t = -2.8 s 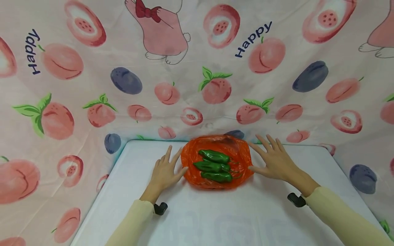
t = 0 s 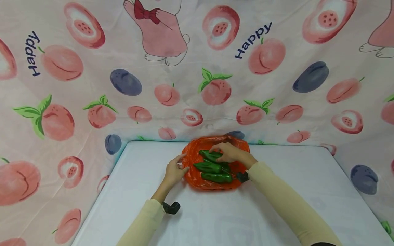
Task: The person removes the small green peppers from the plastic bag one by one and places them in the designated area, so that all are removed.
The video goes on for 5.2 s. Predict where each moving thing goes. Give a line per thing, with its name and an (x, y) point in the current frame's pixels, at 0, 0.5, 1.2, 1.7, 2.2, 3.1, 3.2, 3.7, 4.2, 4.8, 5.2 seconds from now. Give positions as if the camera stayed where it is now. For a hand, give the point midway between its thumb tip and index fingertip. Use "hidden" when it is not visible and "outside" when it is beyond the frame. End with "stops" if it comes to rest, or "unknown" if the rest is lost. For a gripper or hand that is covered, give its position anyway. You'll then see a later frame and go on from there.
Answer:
small green pepper: (214, 156) (213, 157) (215, 155) (216, 154) (219, 153) (235, 148) (237, 148) (249, 147) (258, 147) (263, 148) (263, 151)
right hand: (213, 157) (213, 156) (214, 154) (214, 153) (218, 153) (234, 148) (236, 148) (247, 147) (257, 146) (262, 146) (263, 148)

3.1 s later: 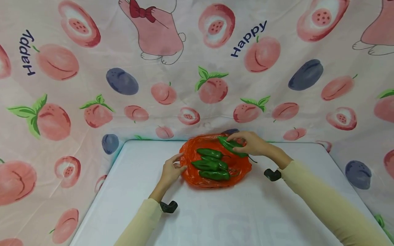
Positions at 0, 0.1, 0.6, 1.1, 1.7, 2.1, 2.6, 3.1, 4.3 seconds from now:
small green pepper: (232, 146) (234, 146) (245, 145) (255, 144) (259, 146) (260, 149) (259, 151) (258, 153) (258, 155)
right hand: (231, 146) (233, 146) (244, 145) (254, 143) (259, 144) (259, 146) (258, 148) stops

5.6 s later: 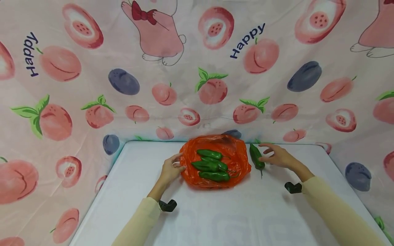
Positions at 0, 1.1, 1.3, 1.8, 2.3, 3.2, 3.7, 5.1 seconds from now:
right hand: (259, 152) (249, 145) (244, 144) (227, 143) (215, 147) (210, 152) stops

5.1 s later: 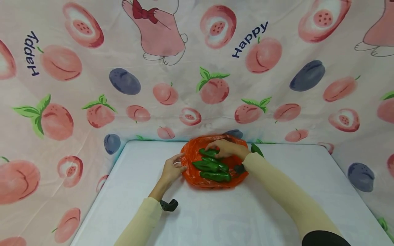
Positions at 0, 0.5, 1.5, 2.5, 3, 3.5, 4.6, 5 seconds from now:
small green pepper: (210, 154) (209, 153) (209, 150) (221, 145) (235, 143) (246, 142) (267, 147) (269, 151)
right hand: (211, 154) (210, 154) (209, 152) (221, 147) (235, 144) (246, 143) (266, 146) (268, 150)

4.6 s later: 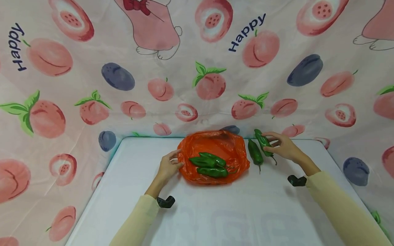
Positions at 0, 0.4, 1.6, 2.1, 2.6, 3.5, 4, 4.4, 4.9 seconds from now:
small green pepper: (263, 143) (265, 147) (265, 153) stops
right hand: (262, 142) (265, 146) (264, 151) (263, 150) (263, 151) (268, 151) (269, 149) (270, 147) (266, 145)

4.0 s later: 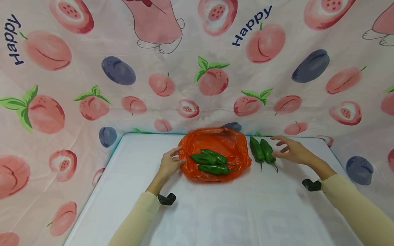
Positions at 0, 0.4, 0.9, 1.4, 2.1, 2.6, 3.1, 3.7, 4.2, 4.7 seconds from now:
right hand: (271, 146) (272, 144) (269, 143) (261, 139) (243, 138) (228, 141) (218, 143) (214, 150) (215, 154) (214, 156)

